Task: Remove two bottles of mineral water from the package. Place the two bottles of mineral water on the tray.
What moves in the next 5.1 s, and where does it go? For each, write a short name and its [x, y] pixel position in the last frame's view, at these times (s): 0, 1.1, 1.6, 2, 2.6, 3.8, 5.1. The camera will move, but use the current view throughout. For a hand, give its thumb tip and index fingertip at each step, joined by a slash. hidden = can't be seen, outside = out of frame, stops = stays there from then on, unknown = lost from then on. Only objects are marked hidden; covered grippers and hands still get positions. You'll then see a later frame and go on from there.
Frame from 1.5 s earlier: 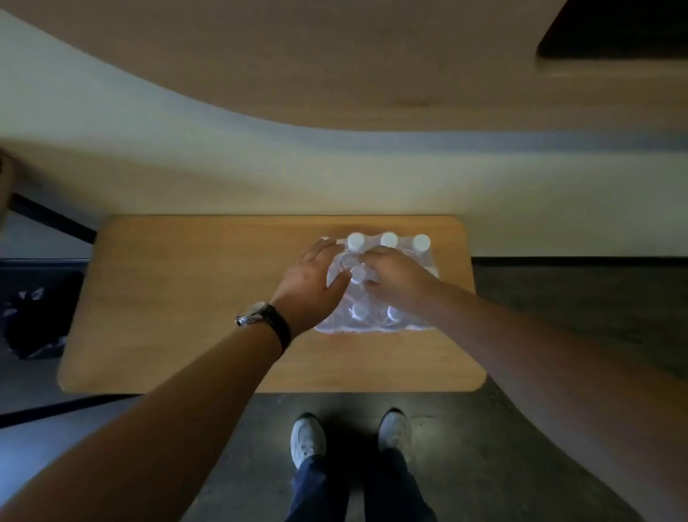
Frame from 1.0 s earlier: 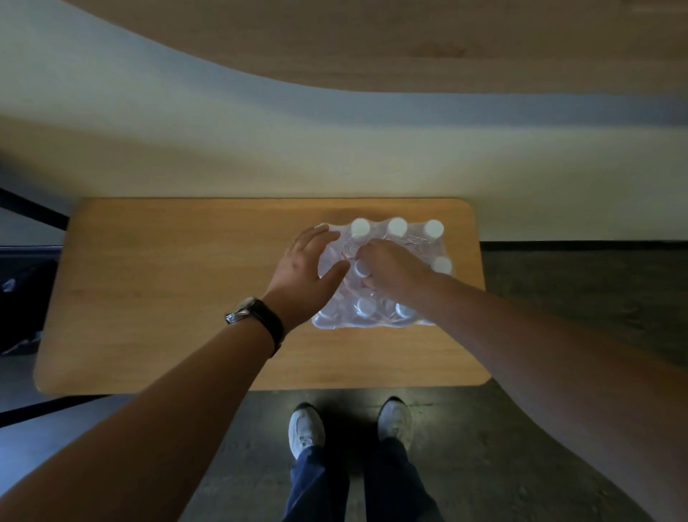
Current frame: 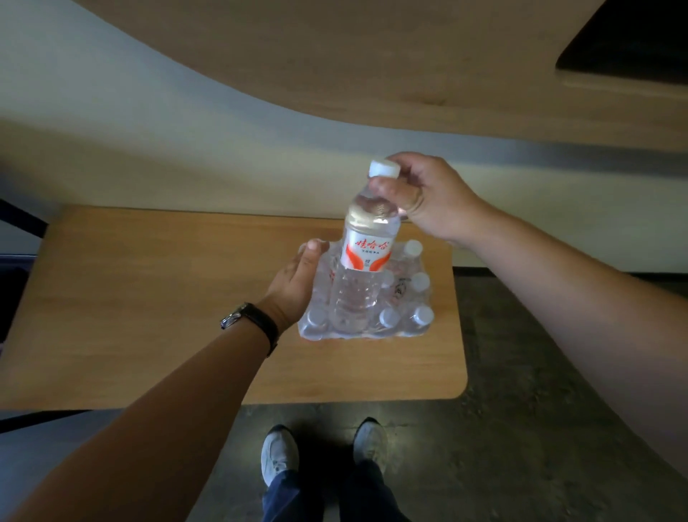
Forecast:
red-label water bottle: [365, 251] [321, 291] [312, 279] [302, 288] outside hidden hidden
red-label water bottle: [385, 284] [375, 285] [393, 252] [413, 251] [106, 450] hidden hidden
left hand: [313, 240]/[329, 244] [338, 267]/[340, 276] [331, 255]/[331, 268] [322, 258]/[325, 268] outside/[20, 475] unknown
right hand: [366, 183]/[370, 182] [381, 291]/[388, 281] [413, 222]/[415, 209] [446, 153]/[437, 174] [7, 248]/[39, 292] unknown

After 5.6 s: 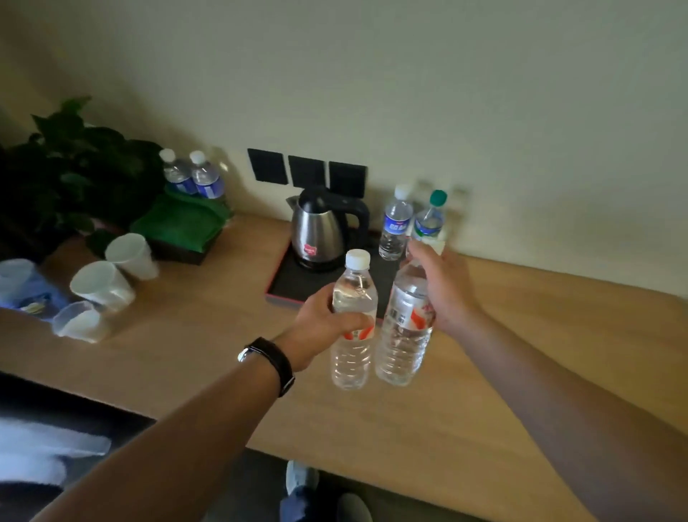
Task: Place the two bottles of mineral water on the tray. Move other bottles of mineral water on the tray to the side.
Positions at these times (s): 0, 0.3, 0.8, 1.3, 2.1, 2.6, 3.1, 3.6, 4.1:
red-label water bottle: [354, 321] [366, 310] [375, 318] [375, 321] stops
red-label water bottle: [407, 317] [413, 315] [409, 329] [409, 331] stops
blue-label water bottle with white cap: [396, 224] [396, 224] [396, 224] [396, 224] [396, 224] [396, 223] [423, 225] [549, 292] [595, 363]
green-capped water bottle: [429, 224] [429, 224] [429, 224] [429, 224] [429, 224] [425, 227] [452, 234] [583, 314] [630, 388]
left hand: [370, 322]/[363, 295] [376, 311]/[374, 281] [380, 332]/[380, 297] [384, 336]/[384, 298] [419, 210]/[410, 186] [402, 205]/[400, 195] [437, 200]/[434, 191] [572, 278]/[573, 267] [621, 355]/[623, 341]
right hand: [408, 244]/[404, 253] [413, 251]/[414, 270] [403, 294]/[407, 292] [400, 299]/[410, 295] [416, 222]/[431, 197] [431, 207]/[438, 200] [456, 208]/[468, 204] [598, 290]/[614, 290] [652, 370]/[671, 372]

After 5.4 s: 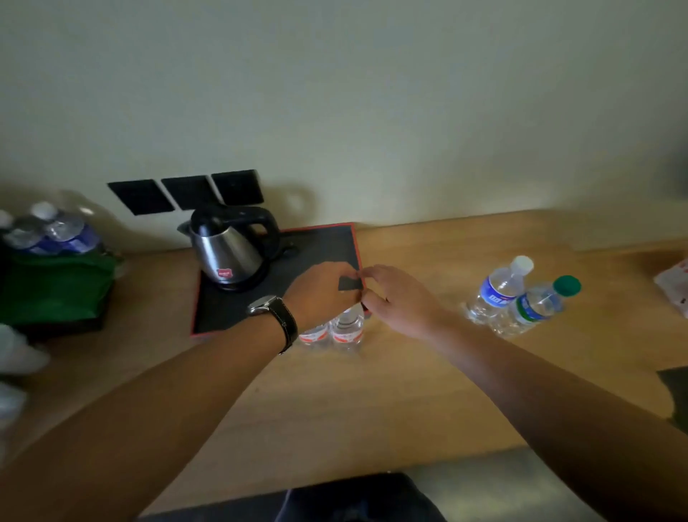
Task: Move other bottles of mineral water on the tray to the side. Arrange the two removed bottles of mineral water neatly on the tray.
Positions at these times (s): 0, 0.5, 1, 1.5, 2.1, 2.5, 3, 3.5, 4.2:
red-label water bottle: [314, 333] [319, 339] [317, 323] [317, 312] [315, 258] [313, 225] stops
red-label water bottle: [347, 325] [350, 327] [350, 323] [351, 313] [348, 256] [342, 221] stops
left hand: [367, 291]/[361, 283] [356, 305]/[339, 301] [326, 317]/[322, 297] [327, 288]/[318, 273] [324, 213]/[317, 215] [321, 197]/[314, 190] [324, 193]/[317, 187] [334, 221]/[306, 196] [325, 235]/[305, 221]
right hand: [363, 294]/[354, 280] [333, 334]/[333, 297] [335, 316]/[341, 304] [333, 291]/[343, 279] [326, 213]/[339, 213] [328, 194]/[335, 188] [330, 191]/[334, 181] [329, 233]/[348, 199] [335, 232]/[345, 210]

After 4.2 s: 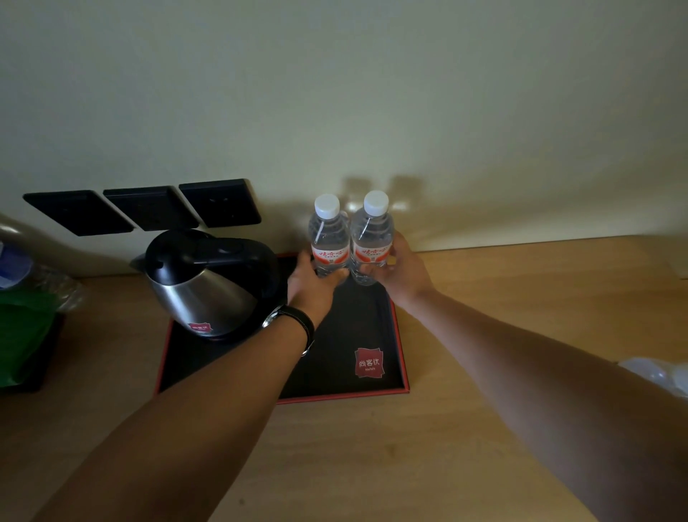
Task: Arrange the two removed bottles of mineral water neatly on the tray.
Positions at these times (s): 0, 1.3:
left hand: [346, 271]/[319, 247] [354, 257]/[317, 221]
right hand: [360, 267]/[376, 234] [358, 260]/[392, 208]

